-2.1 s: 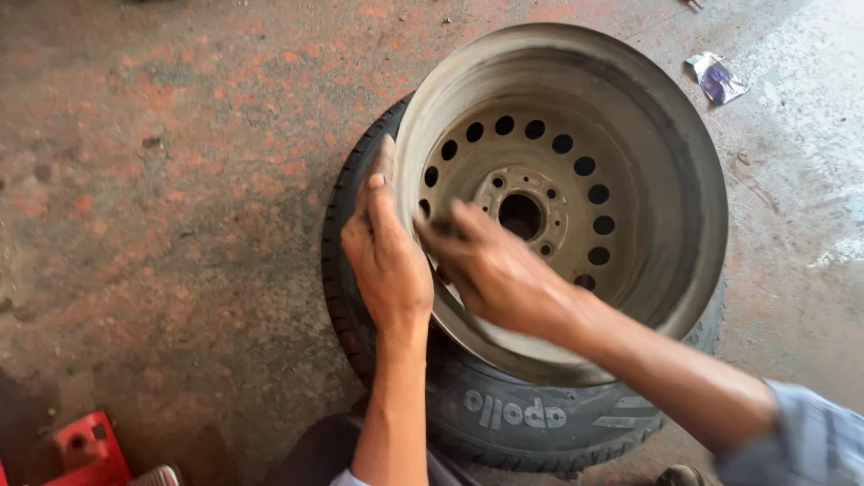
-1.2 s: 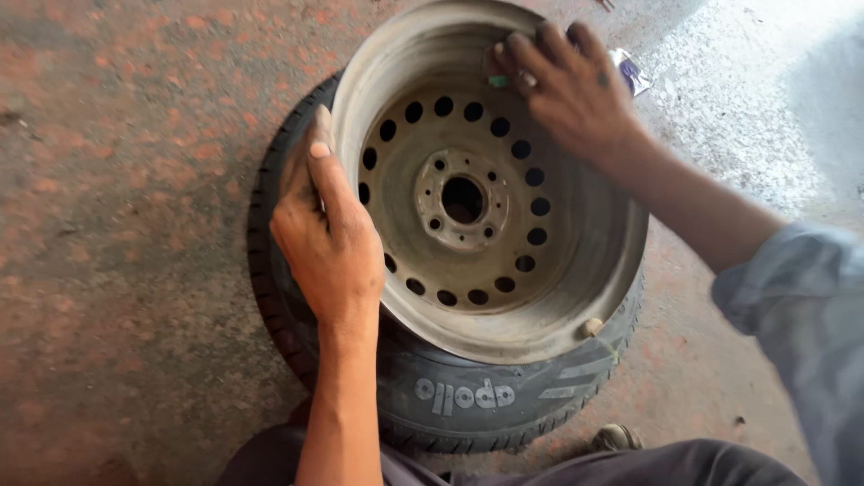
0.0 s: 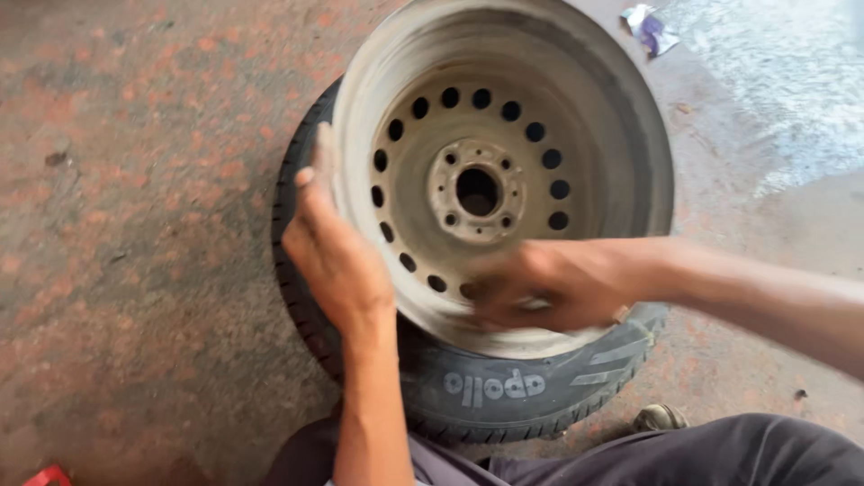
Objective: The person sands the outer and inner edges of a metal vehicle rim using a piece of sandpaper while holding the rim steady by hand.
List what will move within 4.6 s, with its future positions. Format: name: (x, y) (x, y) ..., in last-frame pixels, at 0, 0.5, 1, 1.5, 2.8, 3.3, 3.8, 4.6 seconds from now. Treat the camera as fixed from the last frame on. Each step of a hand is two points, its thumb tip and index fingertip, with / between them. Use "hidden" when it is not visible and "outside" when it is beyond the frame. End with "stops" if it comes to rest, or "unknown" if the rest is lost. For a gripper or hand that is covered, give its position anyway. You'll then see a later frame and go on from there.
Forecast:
grey steel wheel rim: (502, 178) (501, 177) (516, 177) (512, 180) (499, 176) (618, 227) (600, 214) (574, 220)
piece of brown sandpaper: hidden (427, 294) hidden hidden (334, 144) (804, 115) (733, 121) (584, 333)
left hand: (300, 170)/(323, 122) (298, 173)/(323, 125) (300, 175)/(322, 125) (299, 184)/(330, 134) (307, 166)/(315, 156) (529, 188)/(536, 215) (544, 139)/(529, 160) (466, 222)/(497, 200)
right hand: (496, 331)/(466, 334) (469, 309)/(418, 300) (475, 323)/(427, 303) (399, 256)/(372, 221) (322, 186)/(372, 170) (751, 189)/(757, 166) (697, 177)/(686, 160) (573, 308)/(584, 307)

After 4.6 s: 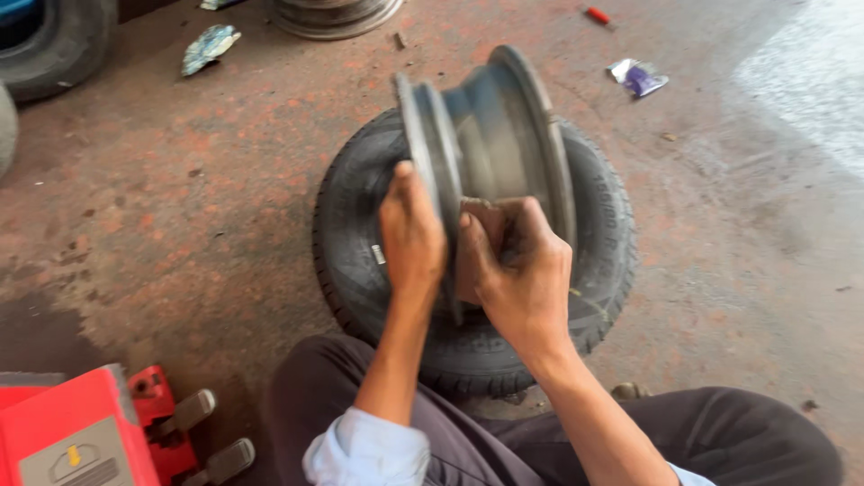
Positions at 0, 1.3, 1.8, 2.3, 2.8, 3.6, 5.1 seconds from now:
grey steel wheel rim: (489, 175) (473, 150) (482, 161) (493, 174) (477, 171) (485, 168) (496, 173)
piece of brown sandpaper: (481, 246) (447, 202) (438, 198) (432, 127) (449, 204) (449, 181) (465, 179)
left hand: (400, 164)/(443, 166) (404, 204)/(428, 176) (424, 221)/(439, 197) (470, 288)/(449, 280) (425, 238)/(450, 237) (421, 240)/(450, 239) (437, 257)/(452, 252)
right hand: (469, 225)/(483, 229) (432, 192)/(426, 169) (417, 204)/(404, 165) (416, 135)/(402, 111) (426, 200)/(408, 169) (436, 180)/(422, 146) (446, 175)/(435, 144)

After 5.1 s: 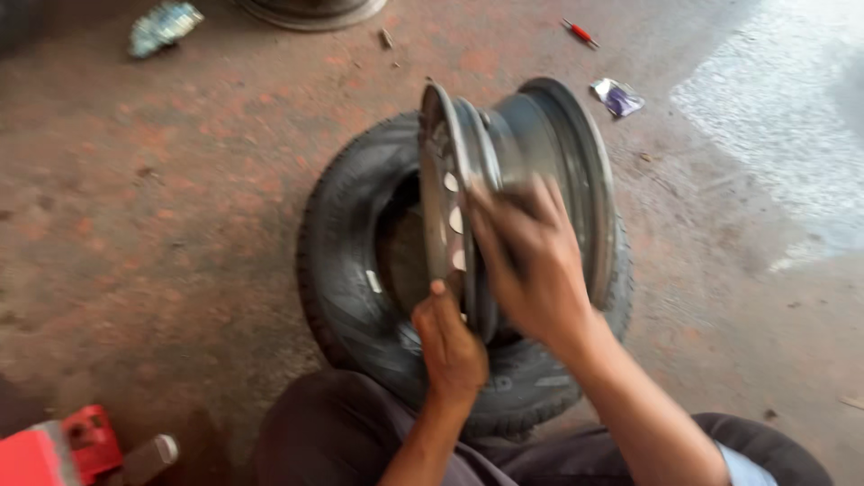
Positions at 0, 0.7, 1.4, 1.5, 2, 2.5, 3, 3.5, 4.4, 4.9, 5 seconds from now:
grey steel wheel rim: (517, 203) (523, 207) (520, 200) (519, 202) (523, 207) (526, 205) (525, 210) (533, 211) stops
piece of brown sandpaper: (505, 223) (483, 169) (502, 232) (505, 239) (512, 226) (493, 202) (505, 262) (501, 147) (505, 237) (504, 245) (518, 200)
left hand: (456, 293)/(467, 284) (451, 280)/(474, 316) (466, 310)/(486, 319) (474, 292)/(488, 307) (454, 261)/(482, 307) (478, 335)/(477, 316) (450, 292)/(486, 287) (466, 296)/(496, 298) (456, 303)/(487, 316) (475, 323)/(481, 322) (484, 278)/(488, 279)
right hand: (483, 217)/(472, 184) (475, 202)/(458, 166) (472, 215)/(464, 183) (474, 230)/(469, 194) (489, 220)/(479, 186) (470, 195)/(463, 170) (480, 264)/(469, 223) (504, 171)/(492, 150) (483, 233)/(466, 203) (480, 245)/(471, 209) (496, 203)/(487, 172)

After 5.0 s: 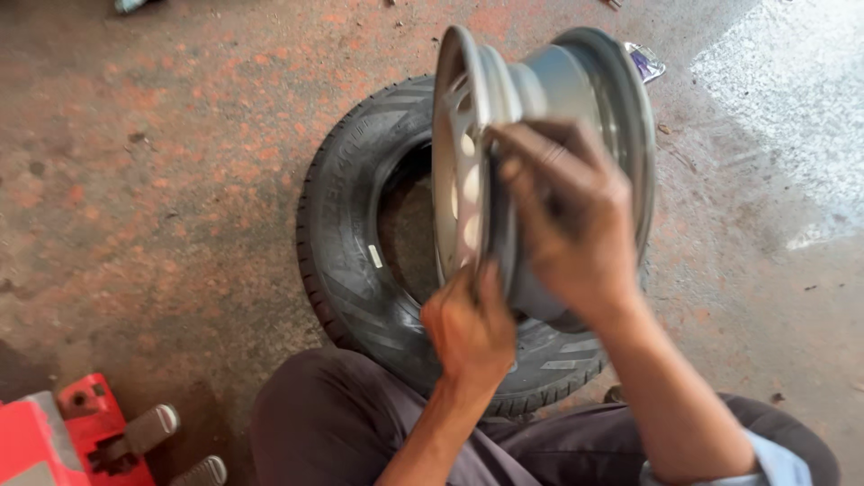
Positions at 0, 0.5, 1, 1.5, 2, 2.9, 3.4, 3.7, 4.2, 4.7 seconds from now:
piece of brown sandpaper: (533, 169) (513, 152) (512, 190) (527, 161) (514, 92) (518, 210) (512, 171) (512, 145) (521, 234) (524, 188)
left hand: (489, 255)/(491, 256) (446, 236)/(469, 280) (463, 255)/(493, 254) (468, 252)/(483, 270) (466, 257)/(481, 273) (461, 251)/(490, 275) (461, 256)/(488, 294) (465, 259)/(483, 299) (464, 268)/(490, 296) (482, 268)/(493, 284)
right hand: (508, 171)/(499, 136) (488, 149)/(476, 122) (480, 187)/(468, 169) (499, 160)/(494, 128) (487, 68)/(500, 79) (491, 184)/(486, 159) (490, 180)/(484, 146) (495, 153)/(489, 123) (496, 213)/(495, 180) (498, 179)/(495, 155)

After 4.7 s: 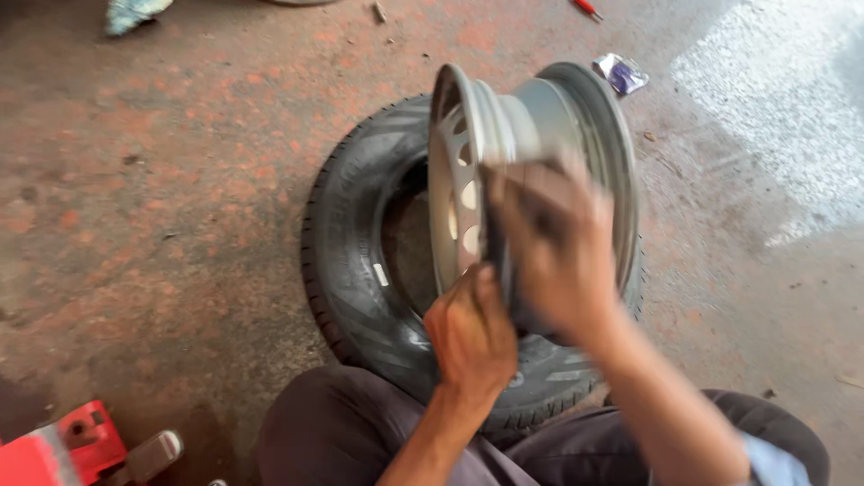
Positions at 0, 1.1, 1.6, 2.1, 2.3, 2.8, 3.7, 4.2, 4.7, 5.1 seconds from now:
grey steel wheel rim: (532, 200) (537, 212) (536, 200) (541, 198) (538, 221) (551, 204) (541, 231) (549, 215) (545, 211) (541, 214)
piece of brown sandpaper: (527, 205) (503, 144) (506, 90) (518, 136) (523, 155) (535, 203) (520, 142) (512, 111) (523, 213) (519, 163)
left hand: (486, 282)/(496, 296) (483, 295)/(500, 309) (499, 246)/(507, 266) (476, 251)/(479, 255) (474, 255)/(463, 250) (484, 243)/(485, 240) (503, 292)/(490, 280) (476, 269)/(500, 307) (470, 291)/(490, 274) (464, 287)/(486, 275)
right hand: (501, 197)/(497, 174) (474, 141)/(475, 126) (483, 92)/(473, 72) (508, 247)/(493, 202) (517, 115)/(507, 103) (520, 162)/(511, 158) (522, 57)/(519, 52) (491, 129)/(481, 112) (495, 185)/(488, 157) (488, 143)/(491, 133)

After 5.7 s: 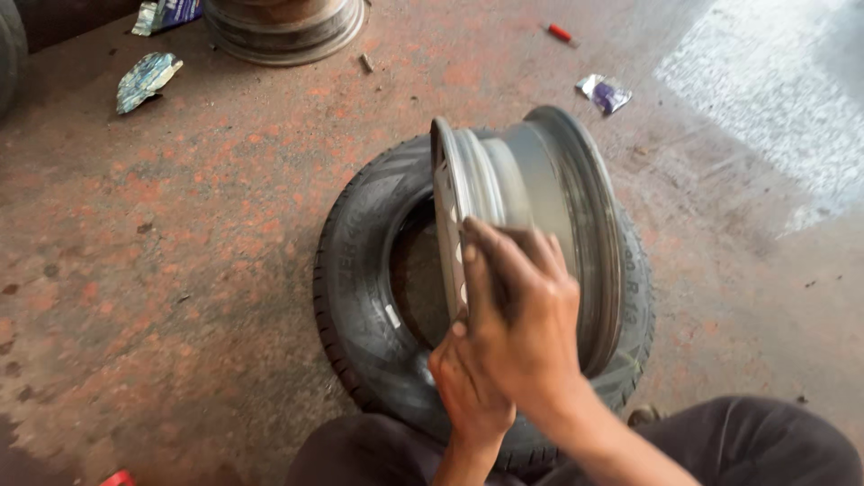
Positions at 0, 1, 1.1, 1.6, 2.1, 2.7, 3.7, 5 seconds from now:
piece of brown sandpaper: (499, 263) (499, 283) (479, 170) (477, 191) (480, 241) (485, 290) (480, 182) (503, 237)
left hand: (460, 327)/(495, 320) (458, 310)/(490, 331) (457, 309)/(486, 336) (453, 308)/(487, 319) (454, 319)/(485, 338) (459, 327)/(486, 316) (487, 311)/(507, 338) (458, 270)/(486, 270)
right hand: (472, 257)/(471, 229) (473, 264)/(471, 244) (450, 158)/(461, 154) (444, 170)/(453, 168) (444, 227)/(445, 209) (452, 281)/(448, 253) (441, 188)/(451, 184) (477, 237)/(468, 215)

